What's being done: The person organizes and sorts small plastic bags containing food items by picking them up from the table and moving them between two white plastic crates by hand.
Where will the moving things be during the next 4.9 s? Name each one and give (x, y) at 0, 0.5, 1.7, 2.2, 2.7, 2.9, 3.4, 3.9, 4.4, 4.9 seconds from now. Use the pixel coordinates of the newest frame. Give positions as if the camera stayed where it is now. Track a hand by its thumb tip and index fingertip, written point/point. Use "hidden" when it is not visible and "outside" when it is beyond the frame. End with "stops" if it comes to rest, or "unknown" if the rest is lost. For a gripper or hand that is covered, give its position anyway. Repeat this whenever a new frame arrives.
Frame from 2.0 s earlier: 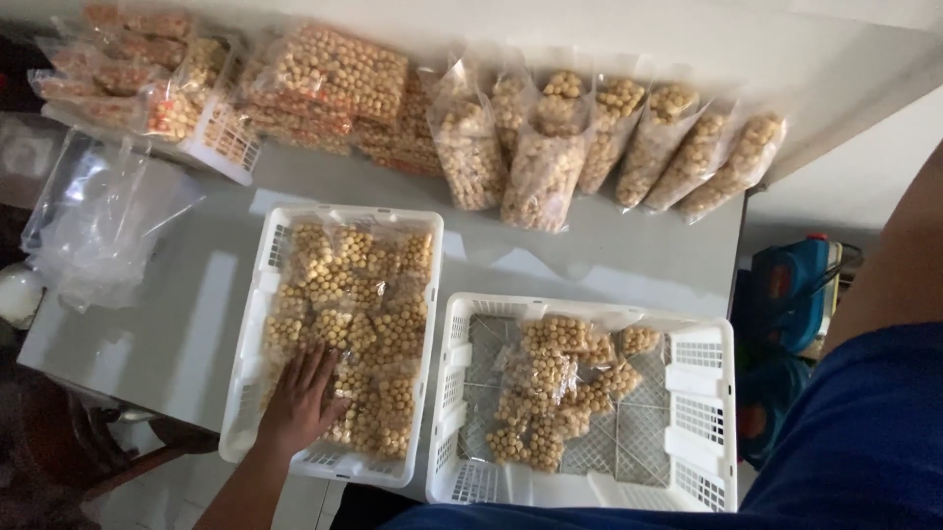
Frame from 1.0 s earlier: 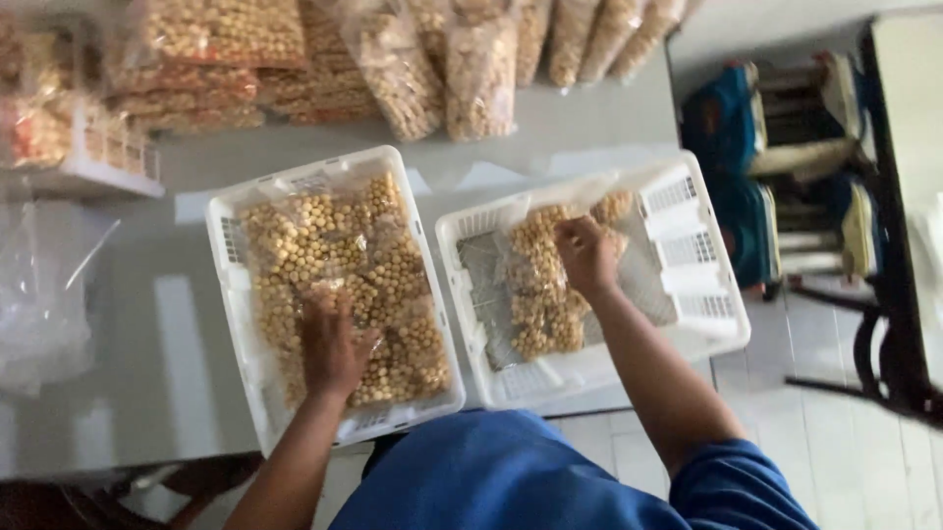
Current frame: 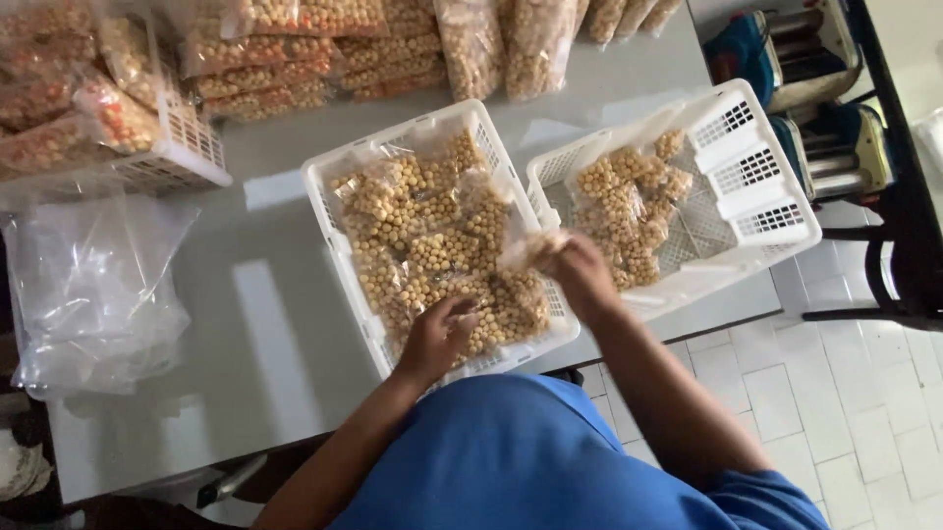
small clear bag of round snacks: (530, 250) (461, 271) (456, 296) (437, 293) (484, 281) (466, 304) stops
small clear bag of round snacks: hidden hidden hidden hidden hidden hidden hidden hidden (625, 168) (625, 254)
left hand: (478, 318)/(474, 298) (456, 297)/(446, 297) (444, 333)/(438, 322) (435, 327)/(419, 310) (433, 323)/(428, 303) (435, 324)/(431, 304) (481, 365)/(483, 328) (499, 338)/(484, 305) (522, 332)/(490, 302) (626, 283)/(607, 269)
right hand: (549, 250)/(545, 241) (476, 293)/(474, 291) (445, 330)/(460, 324) (458, 319)/(475, 312) (484, 302)/(490, 289) (466, 338)/(481, 313) (592, 274)/(593, 263) (593, 213)/(592, 175) (615, 168)/(607, 163) (623, 244)/(620, 256)

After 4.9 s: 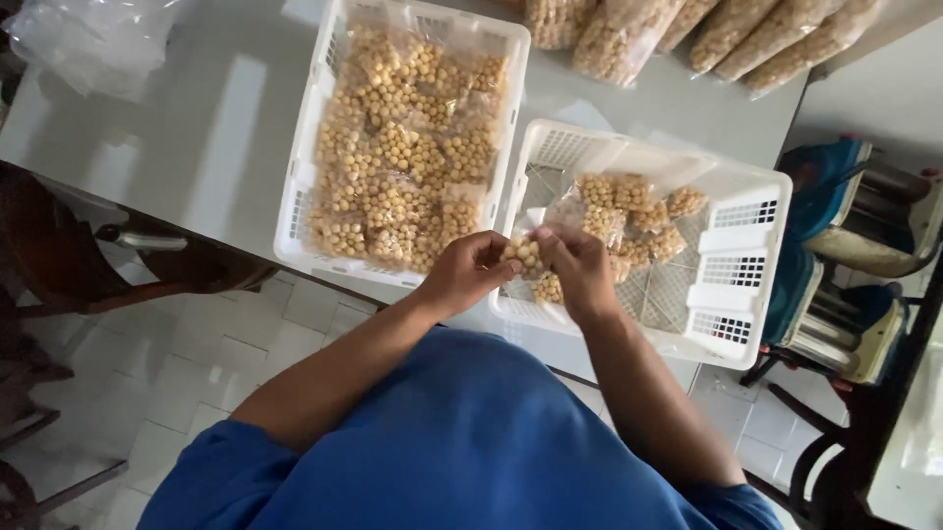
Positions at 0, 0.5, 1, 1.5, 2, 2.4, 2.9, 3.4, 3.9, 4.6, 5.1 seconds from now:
small clear bag of round snacks: (536, 244) (490, 255) (441, 246) (386, 228) (374, 220) (404, 242) (383, 205) (469, 79) (479, 75) stops
left hand: (517, 267)/(514, 248) (476, 267)/(473, 275) (423, 270)/(418, 265) (348, 238)/(349, 247) (340, 229)/(334, 228) (375, 243)/(371, 239) (364, 196)/(358, 195) (458, 75)/(438, 32) (479, 152)/(483, 107) stops
right hand: (534, 229)/(529, 241) (478, 262)/(491, 277) (428, 260)/(444, 256) (356, 245)/(376, 240) (347, 227)/(362, 221) (390, 248)/(407, 248) (371, 234)/(393, 221) (405, 259)/(414, 250) (522, 271)/(533, 270) (567, 250)/(594, 217) (590, 231)/(594, 228)

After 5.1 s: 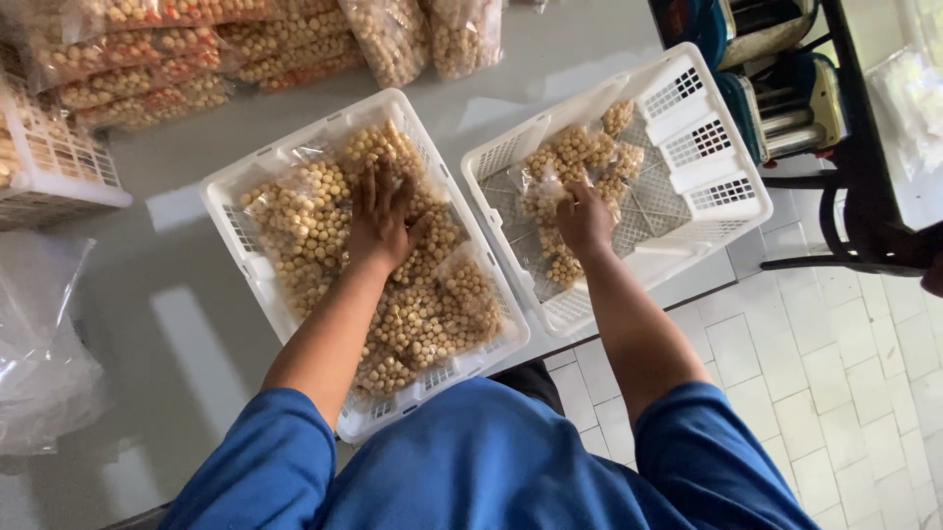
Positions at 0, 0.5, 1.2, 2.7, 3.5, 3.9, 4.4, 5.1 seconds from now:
small clear bag of round snacks: (557, 199) (523, 221) (383, 309) (325, 179) (330, 169) stops
small clear bag of round snacks: hidden hidden hidden hidden (550, 197) (552, 189) (566, 264) (472, 329)
left hand: (432, 214)/(411, 173) (442, 240)/(438, 210) (381, 342)/(376, 338) (379, 224)/(351, 177) (447, 310)/(429, 268) (461, 299)/(412, 272) (570, 276)/(545, 256) (496, 345)/(485, 356)
right hand: (565, 199)/(566, 193) (522, 222)/(520, 200) (384, 325)/(403, 318) (535, 304)/(536, 291) (537, 231)/(524, 212) (546, 206)/(532, 184) (575, 247)/(555, 222) (486, 336)/(489, 323)

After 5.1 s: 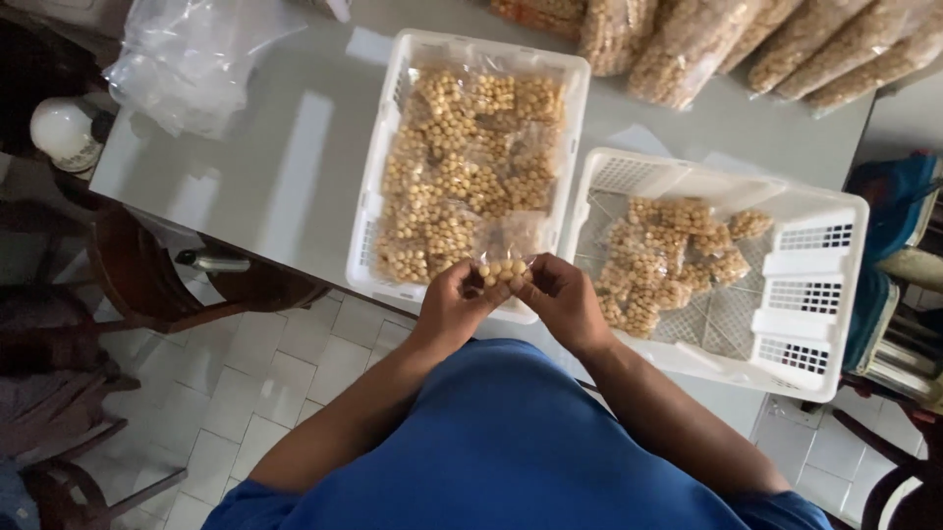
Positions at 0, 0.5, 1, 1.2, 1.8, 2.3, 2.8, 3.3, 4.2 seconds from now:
small clear bag of round snacks: (504, 258) (432, 227) (462, 232) (458, 229) (398, 184) (425, 187) (407, 96) (435, 88) (433, 87)
left hand: (512, 283)/(496, 289) (425, 247)/(422, 263) (457, 243)/(452, 242) (450, 234)/(445, 242) (405, 190)/(404, 200) (431, 199)/(427, 203) (410, 115)/(393, 96) (451, 157)/(453, 108) (476, 232)/(491, 187)
right hand: (507, 280)/(518, 275) (435, 248)/(453, 258) (460, 253)/(476, 263) (462, 253)/(474, 263) (411, 198)/(425, 209) (432, 205)/(452, 208) (444, 227)/(451, 216) (526, 237)/(530, 227) (627, 257)/(632, 245)

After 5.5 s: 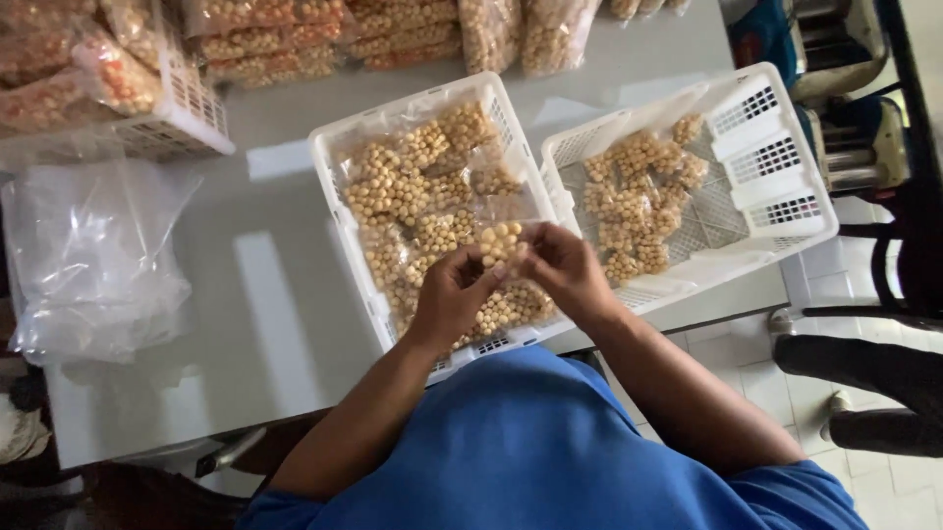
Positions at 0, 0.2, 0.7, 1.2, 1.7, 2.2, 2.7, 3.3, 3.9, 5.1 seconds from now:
small clear bag of round snacks: (500, 240) (498, 246) (507, 256) (517, 257) (512, 260) (465, 212) (460, 218) stops
small clear bag of round snacks: hidden hidden hidden hidden hidden hidden (647, 226) (558, 224) (486, 253) (488, 277)
left hand: (506, 268)/(495, 267) (501, 271)/(488, 280) (512, 273)/(504, 272) (525, 276)/(514, 283) (519, 272)/(510, 263) (484, 218)/(460, 178) (494, 282)/(493, 234) (521, 295)/(511, 263) (476, 259)/(462, 257) (486, 293)/(485, 282)
right hand: (509, 256)/(506, 243) (508, 272)/(522, 268) (515, 271)/(524, 268) (526, 268)/(535, 270) (532, 260)/(534, 263) (636, 254)/(641, 239) (638, 233)/(643, 217) (572, 229)/(576, 223) (516, 264)/(506, 248) (490, 287)/(515, 283)

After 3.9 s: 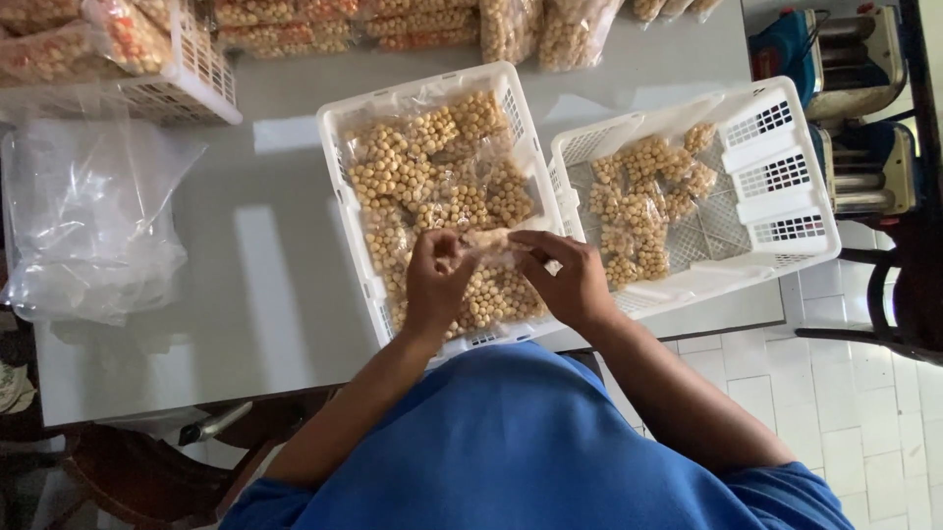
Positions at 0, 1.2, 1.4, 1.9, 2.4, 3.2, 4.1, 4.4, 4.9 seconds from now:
small clear bag of round snacks: (488, 244) (487, 270) (484, 270) (491, 272) (477, 275) (457, 263) hidden hidden hidden
small clear bag of round snacks: hidden hidden hidden hidden hidden (642, 216) (529, 252) (486, 265) (425, 274)
left hand: (477, 250)/(462, 247) (484, 285)/(484, 274) (485, 283)/(480, 276) (496, 281)/(489, 286) (493, 288)/(470, 262) (490, 313)/(485, 268) (515, 291)/(507, 269) (489, 287)/(484, 289) (459, 306)/(446, 266)
right hand: (516, 259)/(508, 241) (488, 279)/(513, 278) (493, 281)/(509, 280) (496, 284)/(504, 276) (495, 281)/(504, 270) (620, 240)/(611, 225) (528, 274)/(536, 274) (496, 269)/(501, 270) (578, 228)/(576, 213)

